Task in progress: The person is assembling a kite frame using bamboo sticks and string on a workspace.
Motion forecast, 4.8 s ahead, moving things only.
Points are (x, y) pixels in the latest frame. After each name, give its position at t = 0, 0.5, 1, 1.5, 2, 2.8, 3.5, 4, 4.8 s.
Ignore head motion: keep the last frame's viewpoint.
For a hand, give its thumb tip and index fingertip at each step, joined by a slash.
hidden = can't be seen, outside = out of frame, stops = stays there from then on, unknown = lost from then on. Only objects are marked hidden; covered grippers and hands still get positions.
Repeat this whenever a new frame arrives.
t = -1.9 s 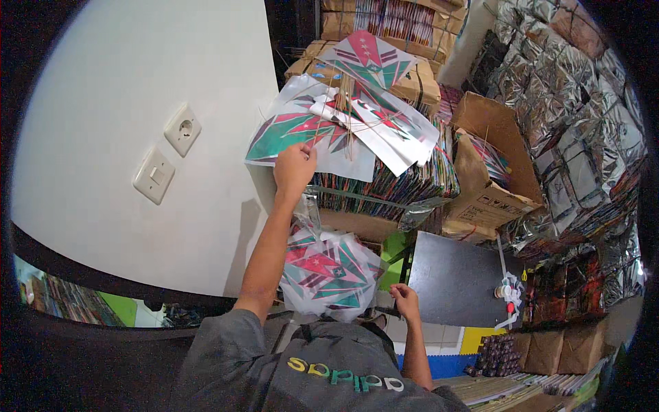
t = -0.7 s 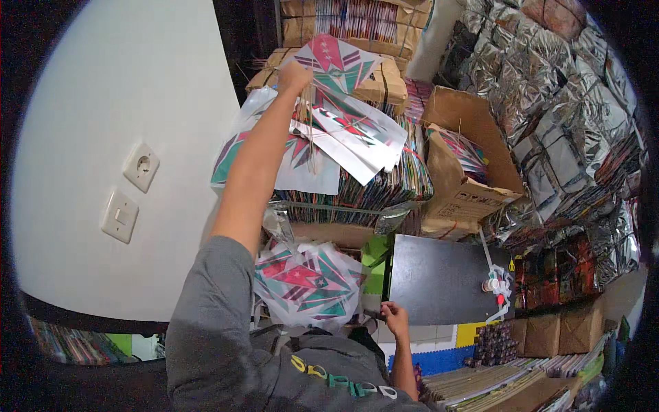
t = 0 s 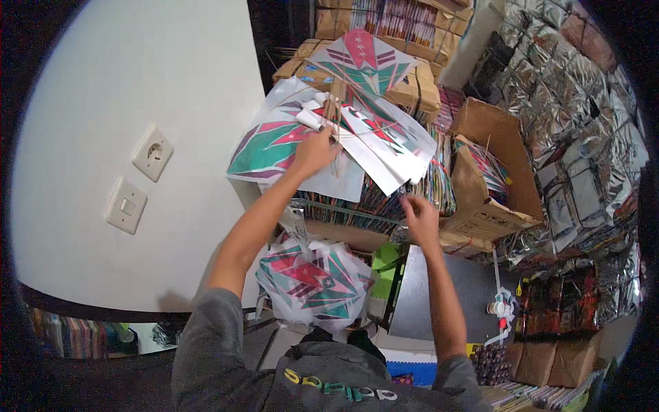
bamboo kite frame: (339, 126) (342, 130) (347, 130) (347, 131) (347, 135) (340, 157) (340, 173) (361, 218) (381, 213)
left hand: (340, 147)/(332, 136) (342, 174)/(340, 161) (351, 167)/(341, 156) (346, 155)/(340, 157) (341, 159)/(335, 161) (328, 225)/(324, 225) (330, 276)/(325, 278) (359, 330)/(354, 332) (356, 332)/(352, 333)
right hand: (406, 202)/(407, 199) (392, 143)/(397, 143) (405, 145)/(406, 148) (408, 155)/(409, 158) (412, 171)/(411, 171) (412, 164)/(411, 166) (417, 152)/(420, 153) (405, 218)/(401, 217) (442, 226)/(435, 225)

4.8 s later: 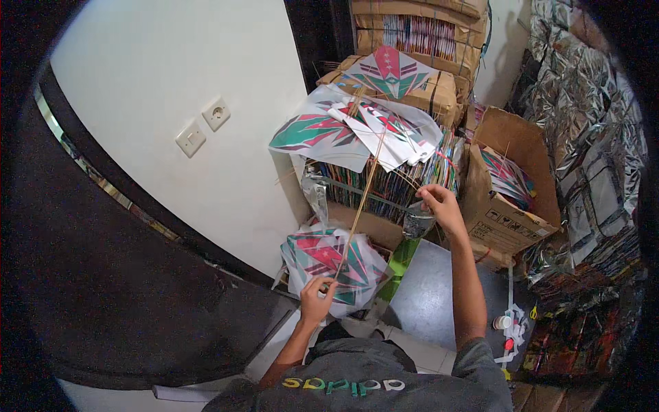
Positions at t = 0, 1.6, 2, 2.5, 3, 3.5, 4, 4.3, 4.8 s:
bamboo kite frame: (371, 177) (372, 120) (372, 123) (361, 116) (395, 120) (441, 176) (460, 259) (445, 279) (399, 285)
left hand: (335, 283)/(332, 284) (330, 124)/(324, 118) (330, 123)/(329, 121) (316, 120)/(318, 119) (334, 179)/(339, 181) (334, 241)/(326, 236) (456, 261)/(457, 248) (447, 282)/(448, 281) (397, 286)/(399, 286)
right hand: (423, 192)/(420, 193) (427, 109)/(426, 110) (425, 114)/(424, 114) (410, 110)/(407, 109) (446, 138)/(444, 138) (475, 237)/(474, 234) (476, 312)/(473, 308) (465, 316)/(463, 311) (429, 267)/(425, 266)

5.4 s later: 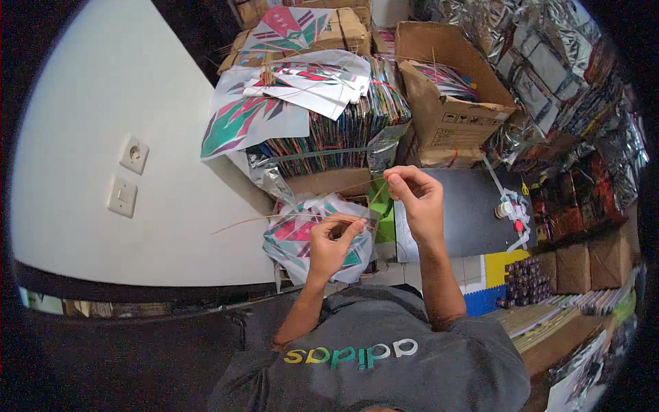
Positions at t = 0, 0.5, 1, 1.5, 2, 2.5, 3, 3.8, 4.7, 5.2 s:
bamboo kite frame: (362, 218) (364, 220) (387, 227) (446, 224) (471, 224) (456, 225) (384, 225) (349, 215) (401, 218) (440, 217)
left hand: (359, 225)/(360, 223) (363, 226)/(365, 223) (385, 231)/(385, 229) (439, 229)/(439, 227) (466, 227)/(465, 226) (451, 229)/(450, 228) (383, 228)/(383, 226) (346, 218)/(345, 217) (400, 220)/(399, 219) (443, 221)/(441, 218)
right hand: (393, 177)/(388, 175) (398, 185)/(393, 184) (424, 193)/(416, 190) (478, 193)/(472, 188) (496, 195)/(490, 192) (485, 195)/(480, 190) (432, 181)/(427, 185) (373, 182)/(372, 185) (444, 195)/(436, 200) (470, 198)/(465, 200)

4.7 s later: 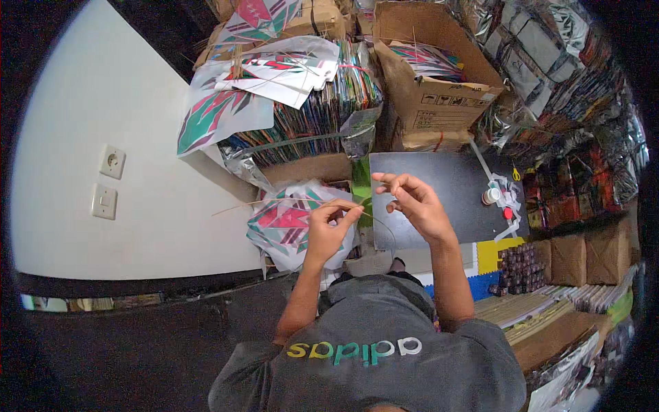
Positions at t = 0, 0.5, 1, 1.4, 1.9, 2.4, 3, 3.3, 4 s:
bamboo kite frame: (359, 208) (403, 207) (377, 213) (328, 210) (282, 205) (270, 195) (240, 210) (255, 197) (233, 160)
left hand: (358, 210)/(357, 209) (406, 211)/(405, 207) (375, 218)/(373, 214) (329, 213)/(328, 210) (279, 211)/(283, 206) (264, 215)/(268, 212) (242, 227)/(246, 225) (255, 218)/(258, 214) (227, 181)/(230, 177)
right hand: (399, 185)/(391, 190) (434, 187)/(429, 189) (404, 216)/(399, 204) (369, 221)/(364, 217) (331, 208)/(327, 209) (336, 187)/(336, 187) (301, 89)/(301, 91) (300, 93)/(306, 92) (324, 77)/(322, 76)

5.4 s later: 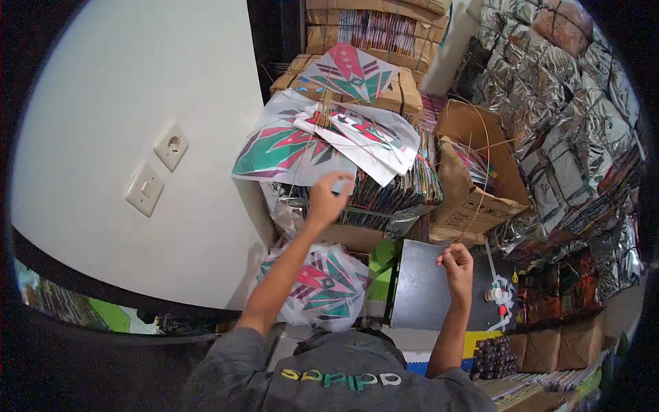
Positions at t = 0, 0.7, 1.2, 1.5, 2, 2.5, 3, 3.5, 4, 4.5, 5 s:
bamboo kite frame: (487, 160) (487, 213) (477, 265) (486, 286) (492, 285) (496, 281) (491, 272) (509, 257) (514, 260) (508, 264) (463, 287)
left hand: (352, 184)/(348, 178) (452, 239)/(447, 214) (478, 262)/(476, 262) (489, 282)/(485, 282) (494, 285)/(492, 284) (492, 279)/(490, 278) (492, 270)/(491, 268) (509, 256)/(508, 255) (516, 257)/(514, 254) (511, 263)/(510, 258) (473, 294)/(472, 287)
right hand: (446, 253)/(447, 253) (470, 321)/(470, 320) (473, 344)/(471, 342) (482, 330)/(478, 325) (535, 280)/(524, 268) (526, 273)/(520, 271) (531, 263)/(526, 265) (541, 282)/(539, 278) (536, 268)/(534, 259) (529, 275)/(526, 272) (463, 320)/(460, 320)

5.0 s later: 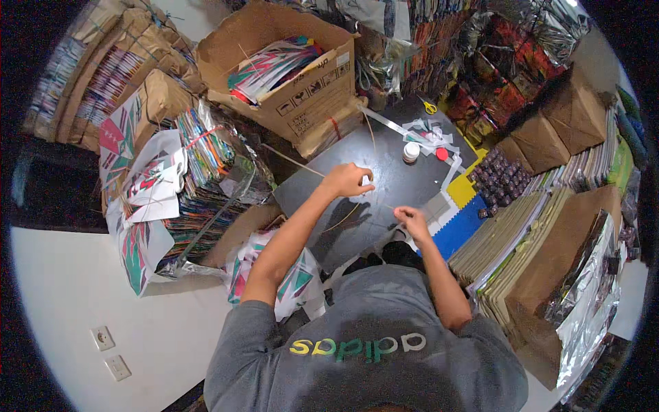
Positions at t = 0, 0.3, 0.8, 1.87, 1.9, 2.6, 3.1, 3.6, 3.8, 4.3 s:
bamboo kite frame: (355, 187) (364, 197) (370, 213) (361, 221) (361, 221) (363, 221) (363, 221) (362, 223) (363, 221) (371, 216)
small black block: hidden hidden hidden hidden hidden hidden (421, 99) (426, 103) (405, 200) (385, 218)
left hand: (373, 185)/(368, 177) (376, 181)/(376, 169) (381, 249)/(379, 252) (386, 240)/(387, 238) (386, 240)/(387, 239) (388, 251)/(387, 251) (400, 259)/(395, 261) (385, 254)/(375, 260) (383, 244)/(382, 245) (382, 247)/(372, 251)
right hand: (395, 211)/(394, 211) (388, 226)/(386, 227) (389, 240)/(388, 242) (414, 230)/(413, 233) (420, 227)/(420, 230) (424, 109)/(426, 103) (426, 111)/(428, 105) (421, 104)/(421, 100) (400, 187)/(395, 183) (380, 216)/(375, 211)

